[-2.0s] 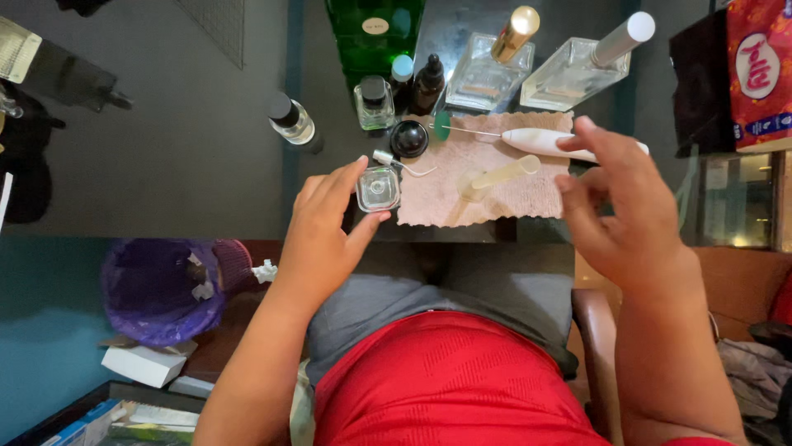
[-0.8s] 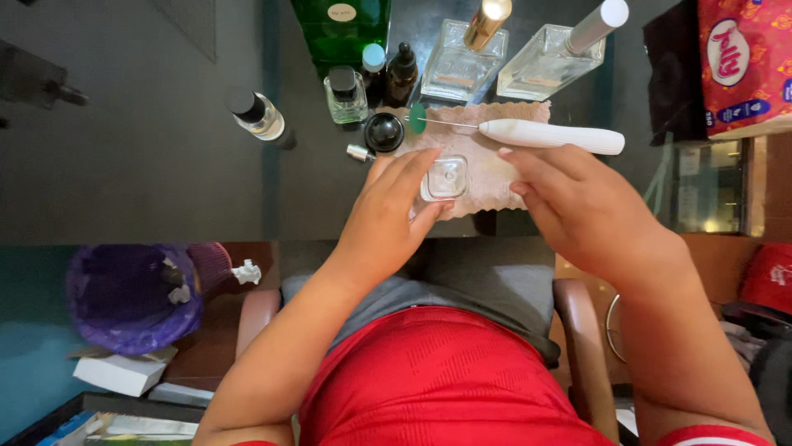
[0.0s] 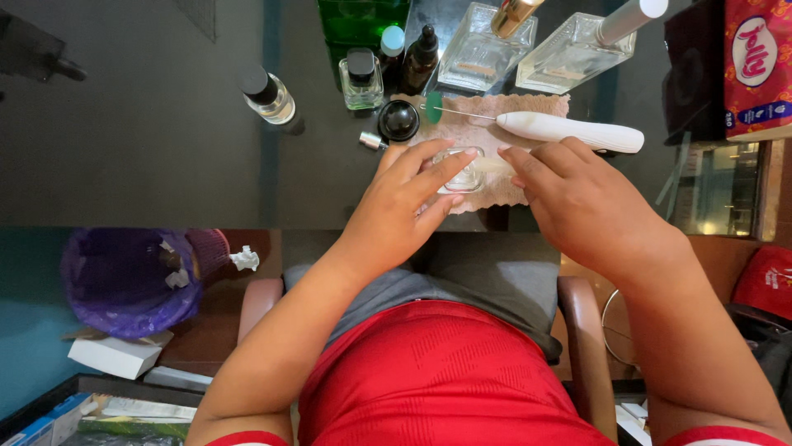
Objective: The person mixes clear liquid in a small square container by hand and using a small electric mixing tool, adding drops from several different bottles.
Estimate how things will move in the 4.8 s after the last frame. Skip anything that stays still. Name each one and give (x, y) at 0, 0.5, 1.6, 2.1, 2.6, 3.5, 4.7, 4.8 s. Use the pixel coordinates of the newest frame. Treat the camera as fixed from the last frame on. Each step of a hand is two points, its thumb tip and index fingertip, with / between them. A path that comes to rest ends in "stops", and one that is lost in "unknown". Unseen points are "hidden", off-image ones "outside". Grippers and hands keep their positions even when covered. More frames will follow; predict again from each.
translucent plastic graduated cylinder: (506, 167) (515, 166) (536, 163) (541, 162) (542, 162) (545, 161) (547, 160) (551, 158)
left hand: (456, 195)/(470, 155) (453, 195)/(469, 157) (446, 191)/(471, 159) (447, 193)/(470, 158) (446, 193)/(469, 158) (445, 191)/(471, 158) (453, 200)/(448, 129) (453, 200)/(448, 127)
right hand: (518, 183)/(504, 153) (524, 176)/(508, 150) (550, 187)/(511, 149) (553, 185)/(512, 149) (556, 187)/(515, 149) (561, 189)/(515, 147) (560, 185)/(512, 142) (568, 184)/(515, 139)

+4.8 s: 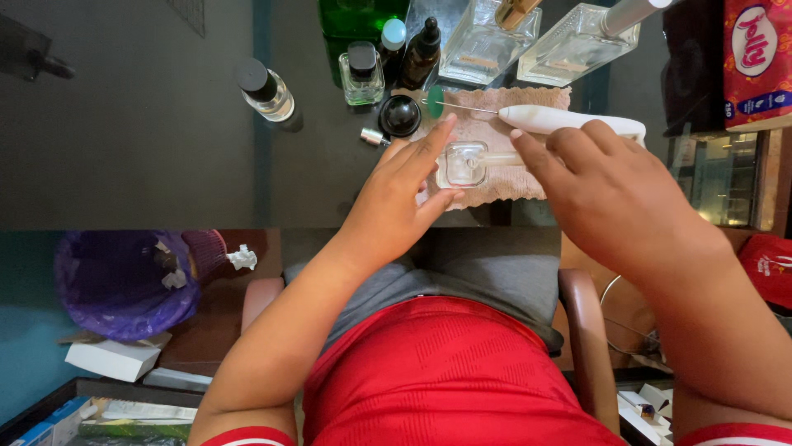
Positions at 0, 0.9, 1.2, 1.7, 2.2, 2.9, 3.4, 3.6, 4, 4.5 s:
translucent plastic graduated cylinder: (557, 151) (657, 68) stops
amber glass dropper bottle: (421, 61) (421, 61) (421, 61) (421, 61) (418, 63) (419, 153) (420, 168) stops
black dropper cap with glass pipette: (429, 32) (429, 32) (429, 32) (429, 32) (431, 39) (463, 142) (465, 158) (468, 156) (468, 154) (476, 152)
left hand: (456, 195)/(451, 122) (455, 177)/(439, 144) (447, 173)/(436, 152) (439, 171)/(440, 168) (439, 171)/(434, 169) (444, 183)/(410, 121) (441, 183)/(430, 146) stops
right hand: (572, 177)/(519, 133) (640, 77)/(658, 59) (651, 93)/(701, 37) (479, 132)/(476, 68) (433, 79)/(442, 32) (453, 170)/(455, 126) (462, 181)/(482, 153) (461, 183)/(476, 116) (490, 156)/(497, 127) (516, 160)/(502, 132)

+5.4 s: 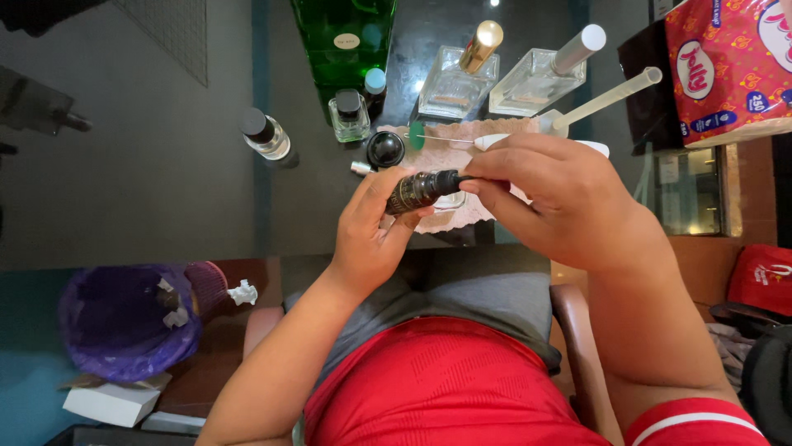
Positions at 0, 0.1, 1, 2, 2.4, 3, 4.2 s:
black dropper cap with glass pipette: (448, 182) (456, 181) (527, 171) (521, 172) (521, 171) (521, 172) (515, 176)
right hand: (472, 181)/(470, 175) (479, 181)/(481, 170) (546, 170)/(551, 161) (539, 173)/(545, 163) (542, 172)/(548, 164) (540, 174)/(547, 164) (532, 177)/(542, 169)

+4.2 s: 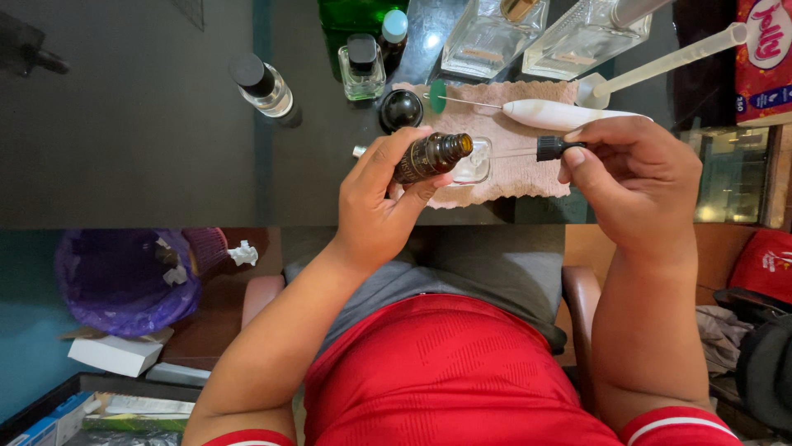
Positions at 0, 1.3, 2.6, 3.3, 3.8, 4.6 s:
amber glass dropper bottle: (427, 159) (444, 169) (438, 160) stops
black dropper cap with glass pipette: (551, 149) (505, 163) (578, 147) (555, 148) stops
left hand: (445, 178)/(428, 139) (440, 182)/(449, 147) (448, 174)/(438, 137) stops
right hand: (569, 151)/(583, 142) (531, 164)/(534, 161) (598, 149)/(614, 138) (574, 147)/(588, 138) stops

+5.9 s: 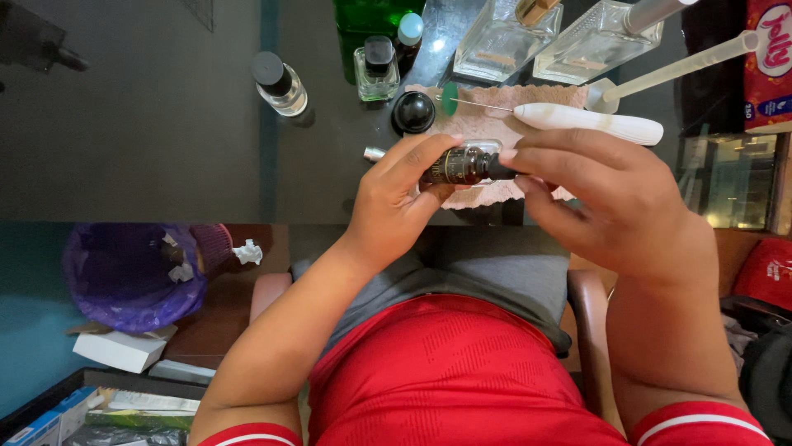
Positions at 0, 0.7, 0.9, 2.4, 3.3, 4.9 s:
amber glass dropper bottle: (453, 166) (453, 169) (452, 168) (421, 66) (441, 52) (441, 52)
black dropper cap with glass pipette: (500, 166) (496, 171) (496, 171) (433, 46) (456, 20) (456, 20)
white electric mini mixer with green disc: (583, 121) (583, 121) (583, 121) (583, 121) (583, 121) (700, 177)
left hand: (457, 182)/(457, 142) (452, 182)/(460, 146) (452, 182)/(458, 146) (403, 154)/(399, 139) (478, 206)/(466, 124) (473, 193)/(468, 137)
right hand: (524, 178)/(510, 161) (510, 193)/(516, 147) (507, 192)/(524, 155) (448, 61)/(461, 25) (645, 174)/(695, 116) outside/(778, 139)

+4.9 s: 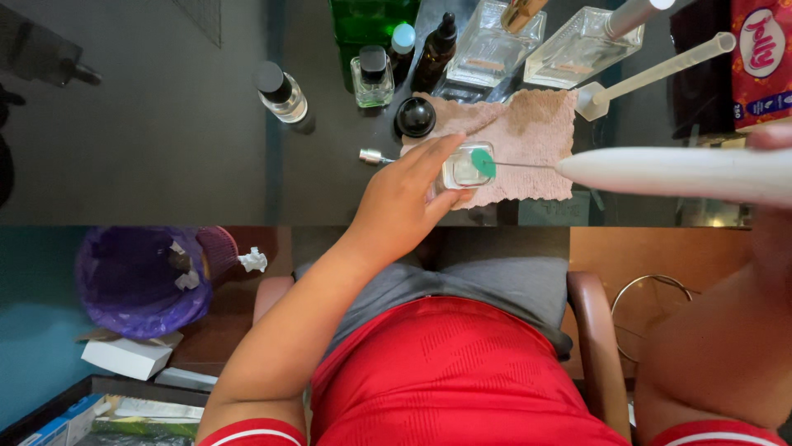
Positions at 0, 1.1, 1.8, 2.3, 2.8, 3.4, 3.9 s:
white electric mini mixer with green disc: (687, 173) (636, 128) (619, 132) (614, 130) (625, 132) (647, 180) (653, 209)
left hand: (466, 193)/(460, 139) (479, 175)/(480, 150) (479, 175)/(475, 152) (479, 175)/(477, 149) (483, 173)/(480, 146) (485, 187)/(480, 160) (487, 197)/(484, 164)
right hand: (780, 169)/(763, 135) (722, 142)/(634, 107) (680, 153)/(614, 116) (659, 159)/(604, 119) (666, 167)/(617, 123) (713, 224)/(634, 183) (689, 258)/(642, 220)

